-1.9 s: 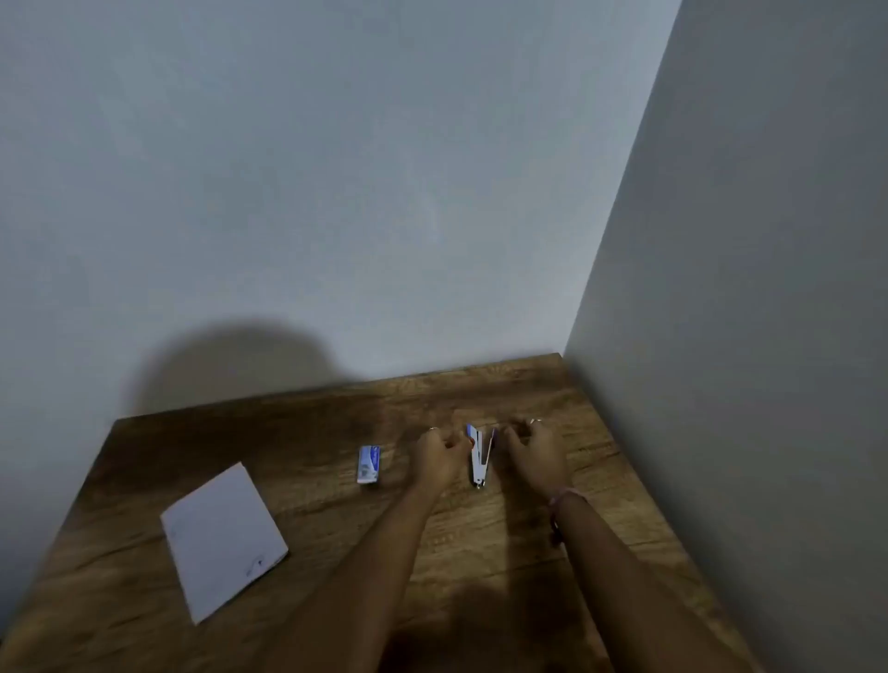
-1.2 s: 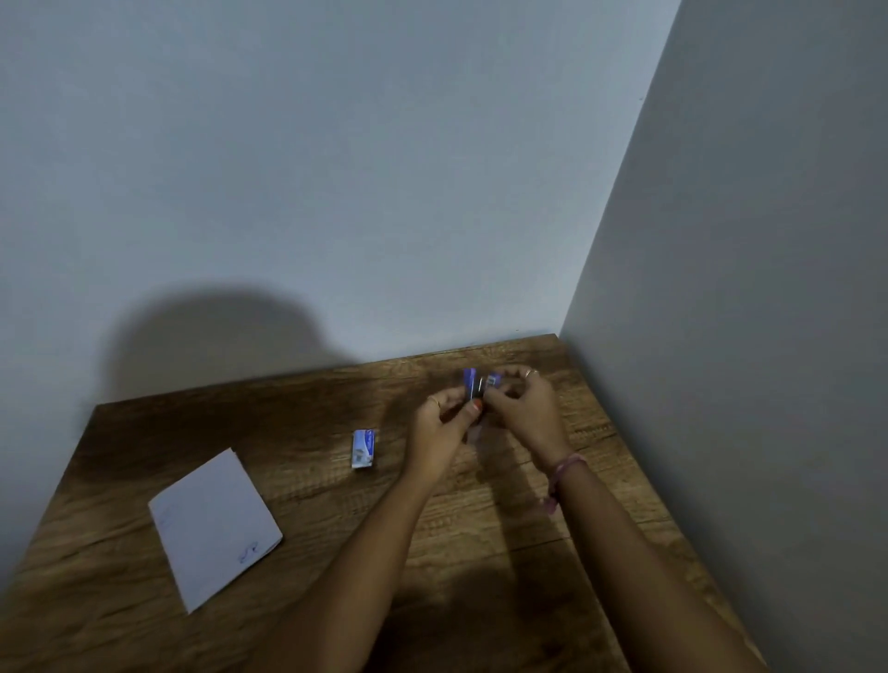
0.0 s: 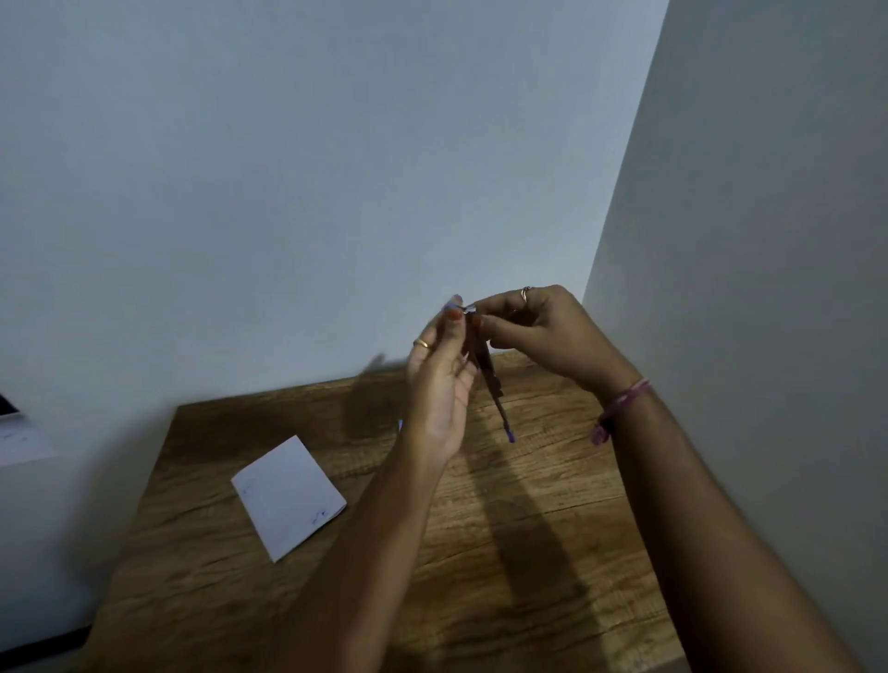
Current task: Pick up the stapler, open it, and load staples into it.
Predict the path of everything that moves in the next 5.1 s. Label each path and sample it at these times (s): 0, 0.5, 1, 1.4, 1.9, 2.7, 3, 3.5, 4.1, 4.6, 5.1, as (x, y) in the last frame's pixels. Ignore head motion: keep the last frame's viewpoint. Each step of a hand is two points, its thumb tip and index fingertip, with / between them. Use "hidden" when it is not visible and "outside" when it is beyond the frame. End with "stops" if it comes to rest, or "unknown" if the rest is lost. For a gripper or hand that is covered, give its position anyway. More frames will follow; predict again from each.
silver and blue stapler: (483, 361) (484, 356) (489, 360) (498, 392) (498, 402) (494, 434) (490, 441) (495, 445) (503, 447) (515, 444) (502, 436)
left hand: (461, 317)/(465, 302) (451, 312)/(453, 310) (442, 354)/(467, 354) (496, 371)/(520, 375) (501, 380)/(516, 384) (499, 418)/(508, 423) (494, 422)/(504, 425) (499, 419)/(509, 426) (507, 426)/(512, 427) (516, 423)/(528, 424) (498, 402)/(513, 409)
right hand: (478, 321)/(469, 314) (468, 321)/(476, 323) (531, 299)/(525, 300) (524, 326)/(510, 322) (522, 353)/(516, 333) (508, 405)/(507, 399) (498, 413)/(503, 407) (501, 416)/(496, 405) (508, 420)/(503, 414) (507, 408)/(516, 407) (505, 406)/(504, 418)

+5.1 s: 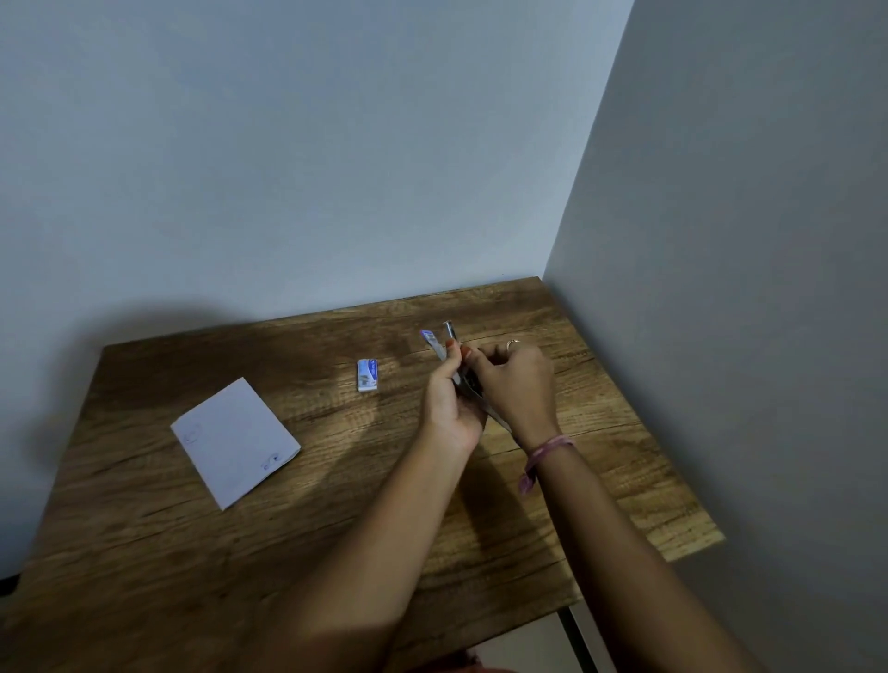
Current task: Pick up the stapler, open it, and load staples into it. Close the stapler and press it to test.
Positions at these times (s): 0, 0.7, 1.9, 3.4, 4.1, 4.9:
silver and blue stapler: (465, 377) (451, 373) (426, 393) (439, 385) (436, 403) (425, 417)
left hand: (461, 341)/(477, 348) (438, 341)/(465, 337) (444, 389)/(450, 376) (446, 377)/(456, 364) (445, 386)/(458, 377) (444, 403)/(451, 406)
right hand: (469, 345)/(468, 358) (455, 365)/(457, 357) (501, 385)/(488, 367) (510, 381)/(472, 314) (530, 361)/(479, 297) (528, 385)/(510, 326)

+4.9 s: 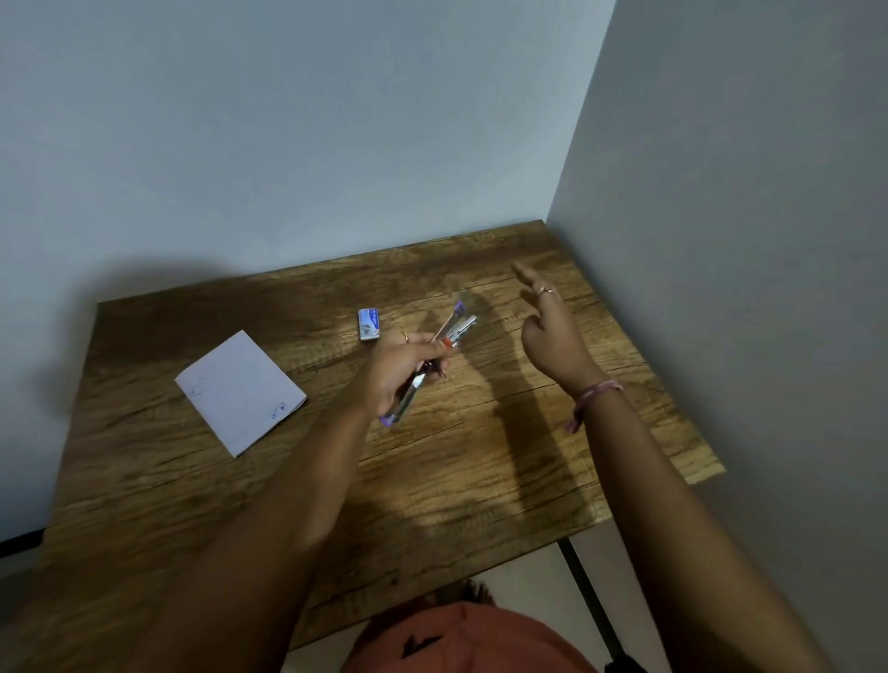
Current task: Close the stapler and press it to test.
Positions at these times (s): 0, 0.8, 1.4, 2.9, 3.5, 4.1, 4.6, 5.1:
silver and blue stapler: (429, 362) (431, 370) (433, 355) (423, 365) (409, 353) (413, 356) stops
left hand: (448, 347)/(455, 350) (426, 351)/(441, 368) (440, 366)/(447, 344) (433, 353)/(432, 351) (415, 343)/(420, 348) (420, 346)/(428, 350) (424, 348)/(436, 348) (423, 349)/(435, 349)
right hand: (533, 327)/(514, 267) (476, 385)/(469, 362) (510, 350)/(490, 320) (509, 368)/(487, 344) (503, 346)/(529, 299) (479, 361)/(492, 309) (476, 343)/(492, 293) (462, 358)/(473, 301)

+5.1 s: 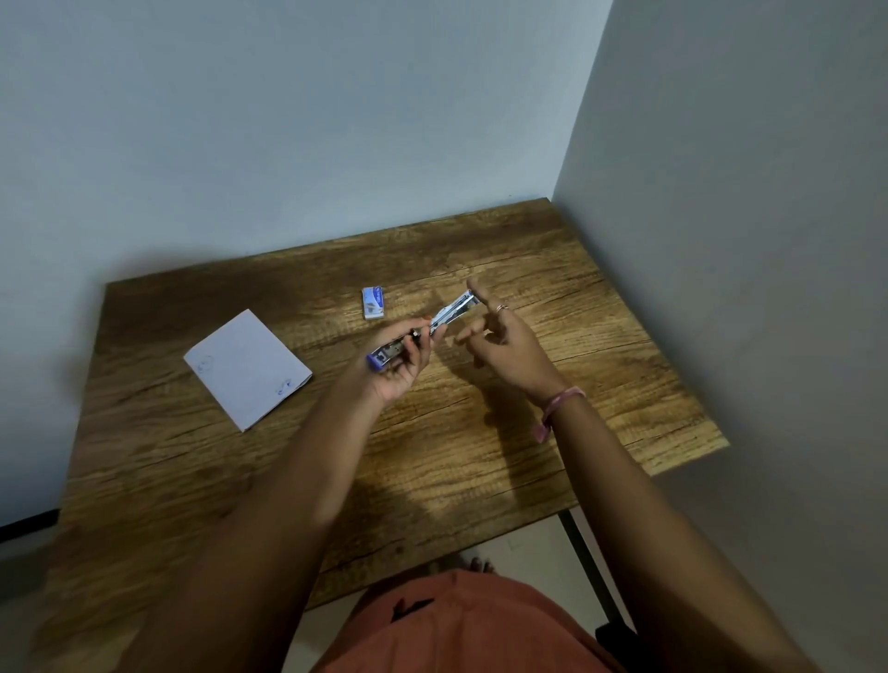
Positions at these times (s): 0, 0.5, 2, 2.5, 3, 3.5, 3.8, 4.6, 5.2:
silver and blue stapler: (422, 330) (422, 334) (429, 333) (425, 329) (432, 325) (424, 317) (425, 309) (426, 317) (443, 321)
left hand: (427, 324)/(439, 325) (429, 327)/(440, 328) (434, 324)/(429, 328) (436, 321)/(445, 330) (431, 312)/(444, 323) (412, 303)/(429, 313) (397, 324)/(426, 313) (441, 326)/(432, 312) (447, 328)/(442, 312)
right hand: (466, 334)/(477, 277) (470, 322)/(483, 272) (501, 347)/(496, 332) (472, 347)/(487, 307) (479, 347)/(482, 325) (474, 343)/(478, 313) (476, 338)/(476, 313) (535, 331)/(580, 292) (495, 353)/(500, 304)

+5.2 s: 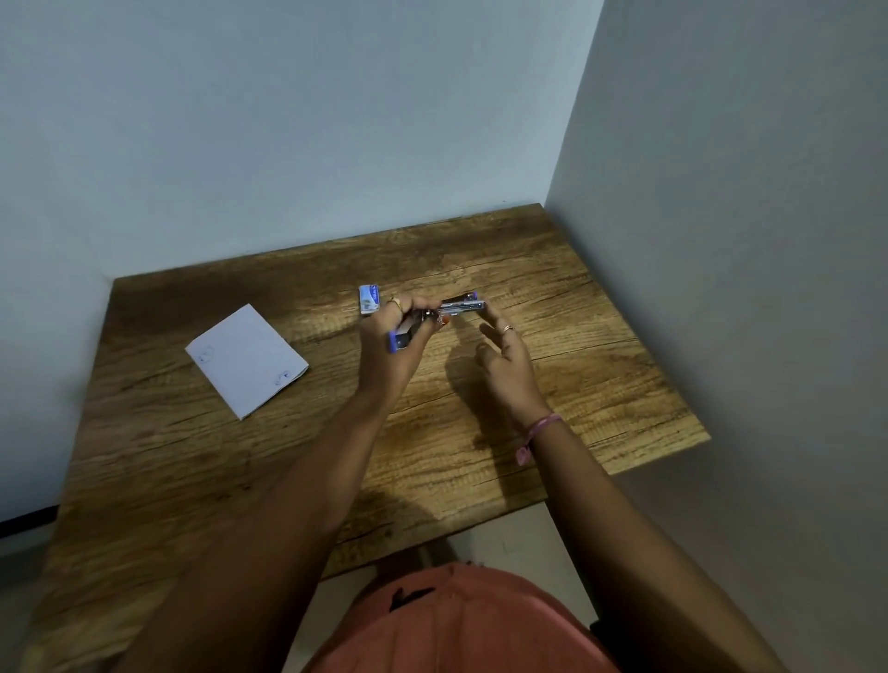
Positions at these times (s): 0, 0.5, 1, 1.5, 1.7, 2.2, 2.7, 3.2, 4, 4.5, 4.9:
silver and blue stapler: (433, 314) (433, 308) (447, 318) (446, 302) (443, 289) (452, 286) (446, 289) (435, 291) (423, 290) (407, 299) (414, 317)
left hand: (437, 320)/(432, 305) (439, 312)/(436, 296) (430, 322)/(452, 314) (459, 311)/(450, 288) (450, 301)/(440, 280) (457, 300)/(445, 278) (452, 312)/(443, 289) (440, 313)/(427, 290) (428, 305)/(418, 281) (402, 297)/(405, 288) (411, 317)/(412, 310)
right hand: (483, 346)/(489, 299) (479, 326)/(486, 280) (485, 299)/(482, 285) (490, 284)/(487, 270) (513, 289)/(533, 258) (531, 304)/(517, 244) (526, 312)/(501, 250) (506, 320)/(486, 246) (507, 291)/(515, 207) (531, 343)/(527, 302) (478, 355)/(474, 348)

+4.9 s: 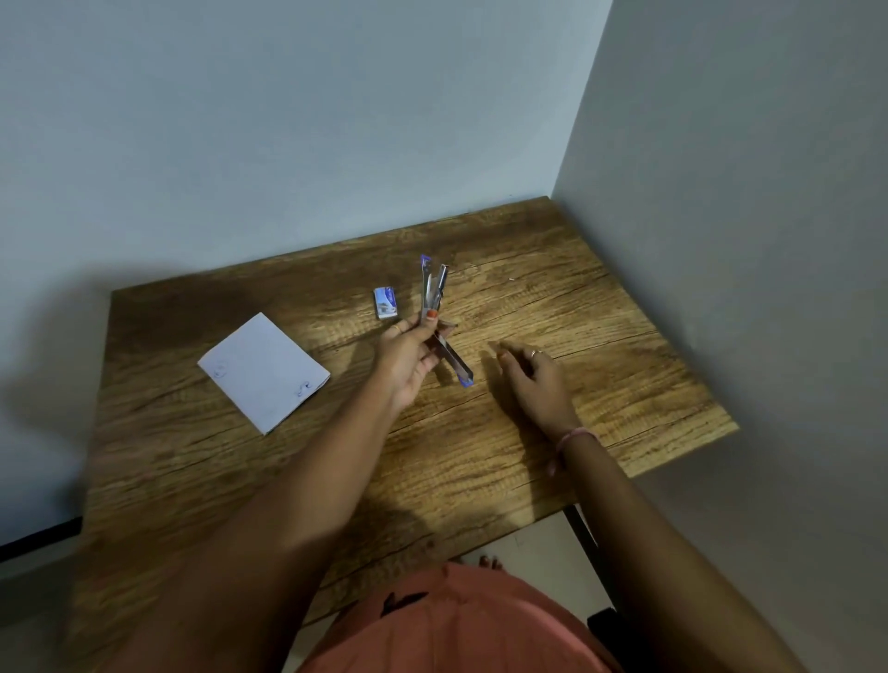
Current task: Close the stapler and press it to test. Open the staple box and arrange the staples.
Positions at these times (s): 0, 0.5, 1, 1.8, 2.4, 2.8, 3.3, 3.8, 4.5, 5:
silver and blue stapler: (436, 319) (451, 328) (476, 305) stops
small blue and white staple box: (386, 303) (386, 303) (386, 303) (386, 302) (434, 355) (435, 357) (436, 361) stops
left hand: (435, 320)/(437, 313) (442, 334)/(443, 325) (392, 311)/(367, 294) (408, 308)/(368, 296) (434, 370)/(423, 356) (435, 368)/(426, 349) (420, 378)/(419, 342) (413, 381)/(411, 346) (412, 384)/(414, 349) (403, 384)/(411, 346)
right hand: (503, 356)/(497, 348) (472, 357)/(471, 342) (489, 320)/(489, 308) (493, 350)/(528, 326) (438, 353)/(449, 349) (435, 356)/(449, 347) (438, 361)/(457, 362) (439, 360)/(457, 362) (440, 358)/(452, 354) (441, 362)/(459, 349)

